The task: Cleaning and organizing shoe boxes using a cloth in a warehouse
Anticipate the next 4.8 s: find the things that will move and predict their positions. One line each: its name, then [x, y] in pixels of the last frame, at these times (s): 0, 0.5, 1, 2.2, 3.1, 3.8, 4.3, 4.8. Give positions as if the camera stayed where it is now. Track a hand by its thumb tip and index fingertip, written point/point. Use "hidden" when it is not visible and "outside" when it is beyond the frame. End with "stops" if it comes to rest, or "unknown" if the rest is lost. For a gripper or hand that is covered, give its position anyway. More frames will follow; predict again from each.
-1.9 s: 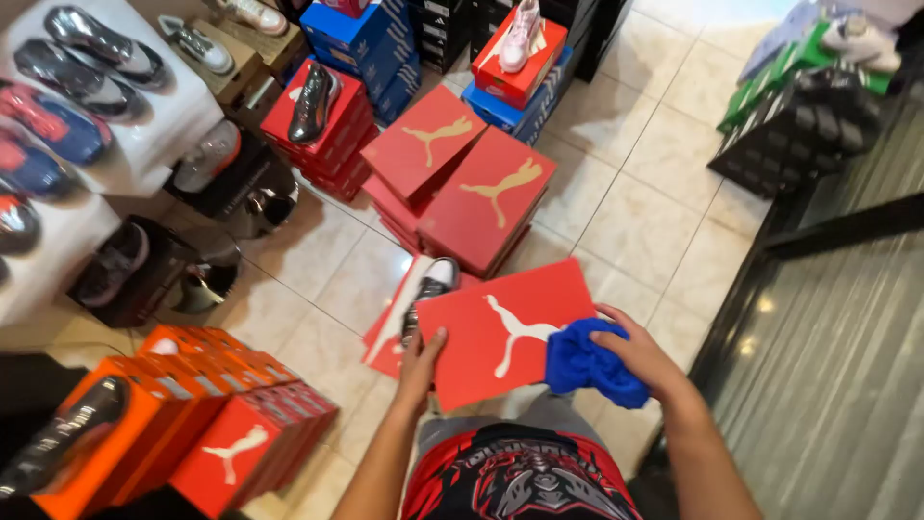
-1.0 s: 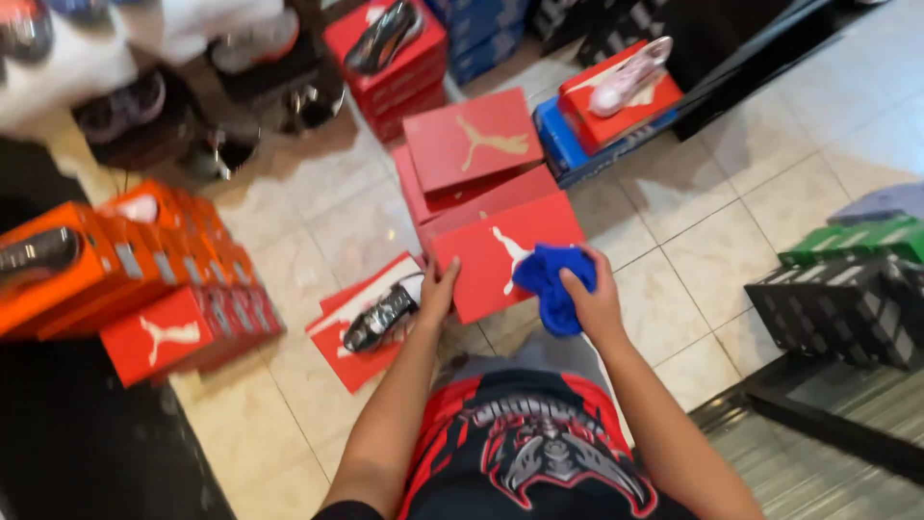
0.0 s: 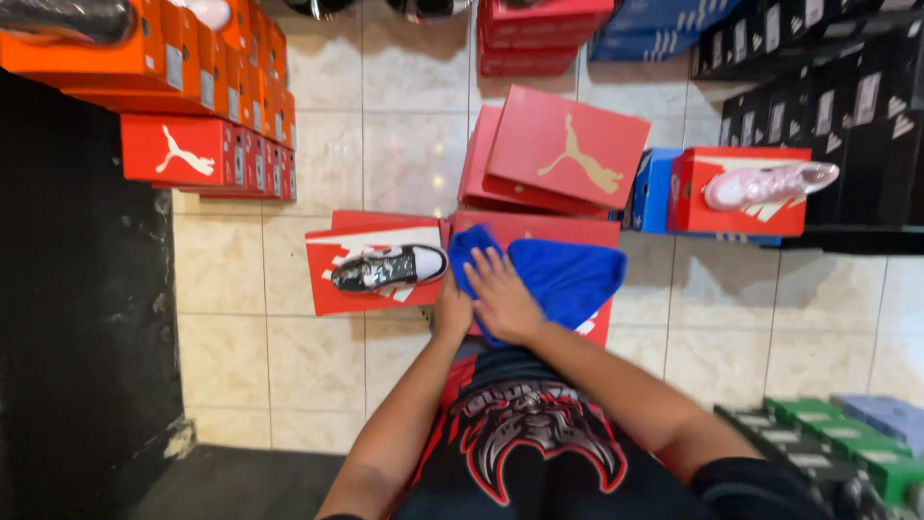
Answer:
blue cloth: [549, 280] [513, 287] [501, 243] [597, 340] [503, 340] [464, 306] [474, 339] [528, 372]
left hand: [464, 277]/[458, 254] [454, 264]/[457, 244] [485, 274]/[456, 251] [484, 269]/[459, 254] [501, 370]/[496, 309] [450, 271]/[456, 258] [454, 316]/[441, 306] [516, 366]/[523, 350]
right hand: [473, 301]/[460, 265] [490, 322]/[484, 294] [465, 234]/[479, 236] [580, 328]/[573, 326] [504, 329]/[490, 310] [541, 316]/[557, 264] [541, 320]/[562, 258] [559, 268]/[566, 225]

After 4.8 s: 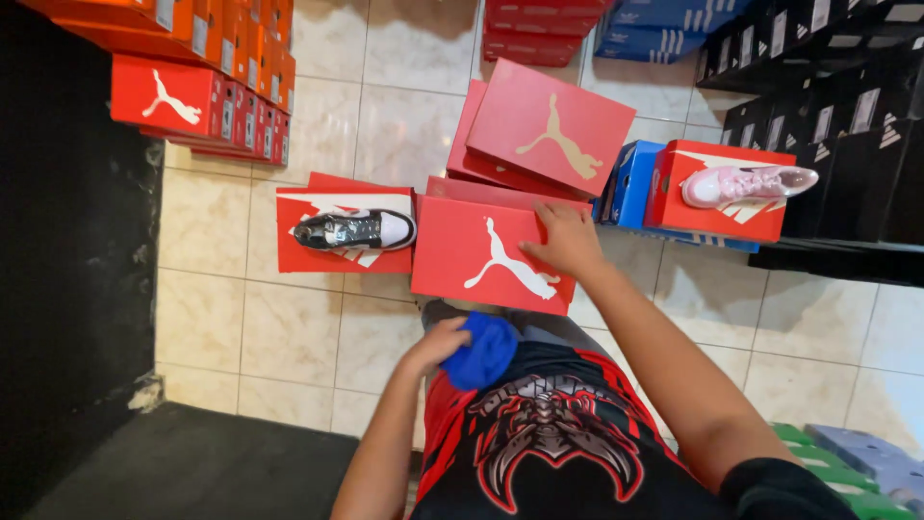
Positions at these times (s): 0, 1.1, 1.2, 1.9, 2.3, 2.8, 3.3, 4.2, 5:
blue cloth: [481, 351] [462, 363] [478, 360] [507, 363] [542, 367] [709, 343] [583, 340] [284, 411] [168, 177]
red Puma shoe box with white logo: [497, 253] [488, 286] [488, 286] [497, 301] [497, 296] [514, 276] [517, 262] [165, 362] [110, 125]
left hand: [470, 344]/[480, 330] [446, 362]/[445, 324] [422, 347]/[396, 304] [392, 351]/[394, 335] [391, 348]/[395, 330] [408, 285]/[414, 253] [463, 238]/[440, 237] [67, 378]/[84, 369] [65, 122]/[63, 123]
right hand: [520, 246]/[533, 203] [476, 376]/[461, 316] [507, 363]/[491, 304] [494, 336]/[465, 312] [523, 359]/[506, 335] [694, 321]/[706, 328] [551, 304]/[564, 294] [227, 384]/[254, 336] [136, 144]/[178, 130]

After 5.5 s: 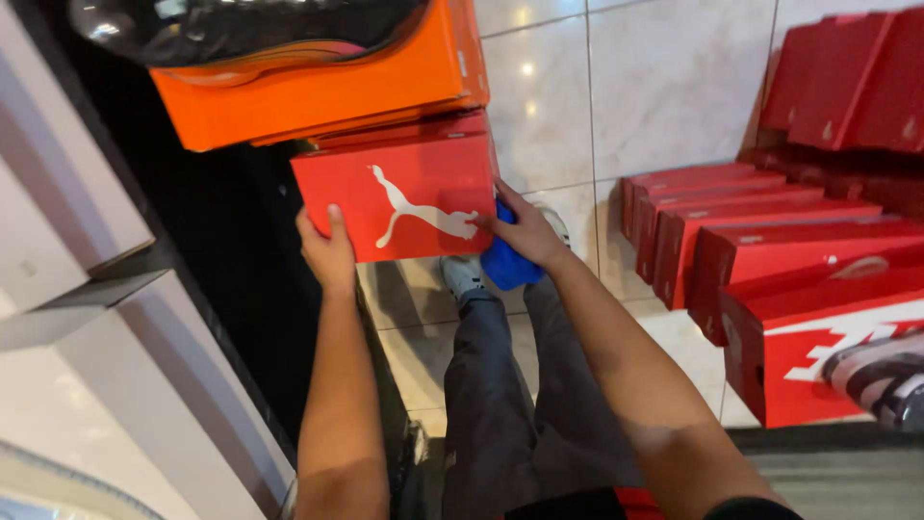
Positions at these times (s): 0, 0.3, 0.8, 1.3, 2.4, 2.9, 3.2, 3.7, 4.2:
blue cloth: [510, 259] [503, 251] [520, 256] outside outside outside outside outside outside
red Nike shoe box: [830, 339] [830, 339] [830, 339] [830, 339] [830, 339] [830, 339] [834, 320] [815, 310] outside
black and white sneaker: [881, 376] [881, 376] [881, 376] [881, 376] [881, 376] outside [898, 329] [898, 328] outside
left hand: [332, 204]/[312, 200] [325, 200]/[307, 195] [339, 235]/[309, 222] outside/[652, 461] [923, 445]/[892, 401] outside [777, 344]/[688, 318] [814, 351]/[756, 324] outside/[878, 376]
right hand: [470, 216]/[486, 173] [465, 209]/[485, 168] [511, 221]/[525, 219] outside outside outside outside outside outside

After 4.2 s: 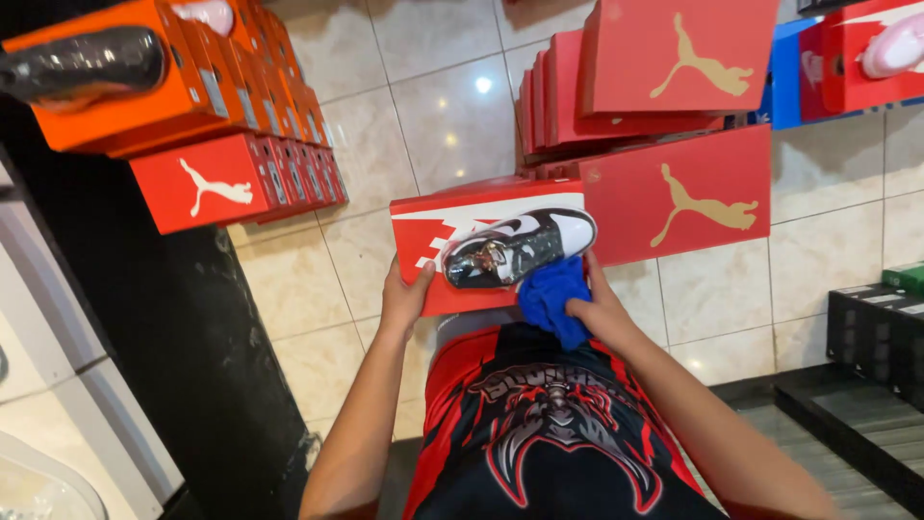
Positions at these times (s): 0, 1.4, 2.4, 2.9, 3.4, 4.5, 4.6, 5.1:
blue cloth: [556, 298] [554, 285] [475, 204] [485, 214] [487, 205] [435, 319] [443, 322] [426, 278]
red Nike shoe box: [488, 246] [668, 233] stops
black and white sneaker: [517, 247] [714, 224] stops
red Puma shoe box with white logo: hidden [487, 231] [490, 228] [467, 215] [469, 218] [474, 222] [475, 217] [474, 225]
left hand: [441, 257]/[415, 240] [444, 249]/[421, 245] [432, 232]/[425, 231] [414, 242]/[413, 241] [414, 235]/[410, 236] [409, 242]/[405, 237] [406, 261]/[396, 245] [407, 261]/[400, 252]
right hand: [554, 308]/[576, 242] [557, 317]/[571, 279] [420, 201]/[424, 194] [453, 234]/[443, 218] [447, 220]/[436, 195] [438, 297]/[437, 297] [444, 301]/[445, 298] [482, 233]/[513, 179]

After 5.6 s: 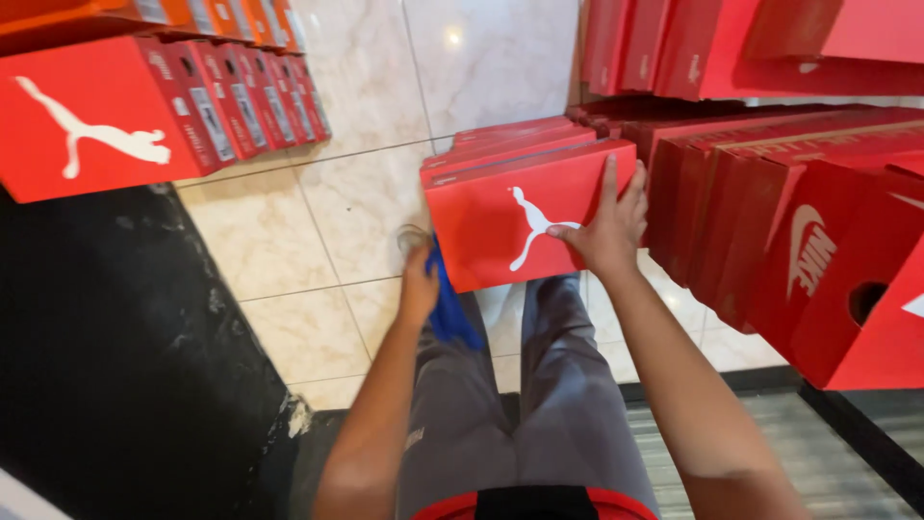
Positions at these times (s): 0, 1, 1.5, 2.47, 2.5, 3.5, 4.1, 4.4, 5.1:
blue cloth: [450, 303] [574, 366] [566, 335] [376, 316] [390, 321] [253, 387] [246, 260] [238, 234] [428, 294]
red Puma shoe box with white logo: [531, 217] [543, 269] [543, 261] [521, 215] [520, 213] [329, 316] [285, 203] [276, 188] [281, 187]
left hand: [434, 259]/[432, 236] [587, 361]/[608, 325] [621, 362]/[637, 339] [377, 276]/[375, 280] [398, 278]/[387, 270] [268, 340]/[277, 324] [254, 238]/[253, 226] [237, 208]/[235, 194] [378, 251]/[389, 239]
right hand: [544, 235]/[611, 155] [666, 368]/[673, 349] [661, 370]/[666, 347] [588, 229]/[633, 190] [589, 224]/[636, 186] [387, 330]/[427, 284] [335, 200]/[347, 193] [320, 189]/[331, 181] [420, 311]/[439, 288]

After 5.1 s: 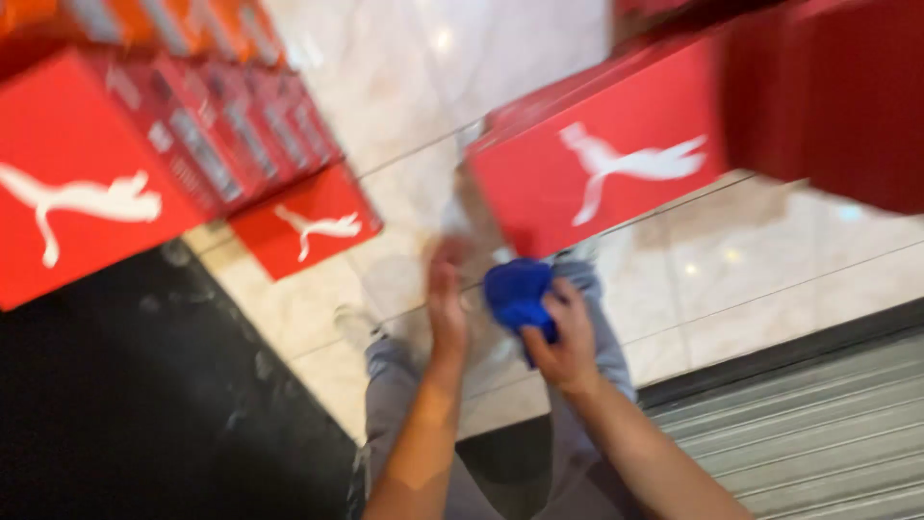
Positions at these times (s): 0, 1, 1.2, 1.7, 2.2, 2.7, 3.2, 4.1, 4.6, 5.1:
blue cloth: [520, 298] [530, 139] [564, 138] [575, 121] [565, 142] [692, 175] [625, 239] [480, 254] [505, 260] [496, 260]
red Puma shoe box with white logo: [599, 152] [596, 151] [591, 158] [604, 137] [598, 156] [597, 148] [602, 144] [607, 120] [594, 130] [610, 139]
left hand: [446, 257]/[453, 240] [510, 189]/[471, 176] [509, 189]/[474, 182] [505, 182]/[468, 175] [496, 197]/[462, 190] [510, 184]/[472, 174] [506, 187]/[468, 178] [457, 252]/[431, 226] [479, 211]/[473, 193] [492, 236]/[483, 192]
right hand: [514, 321]/[532, 287] [485, 134]/[491, 106] [537, 116]/[548, 102] [548, 150]/[528, 106] [543, 169]/[535, 118] [718, 117]/[710, 118] [666, 180]/[649, 187] [578, 188]/[569, 115] [587, 166]/[579, 84] [591, 165]/[593, 93]

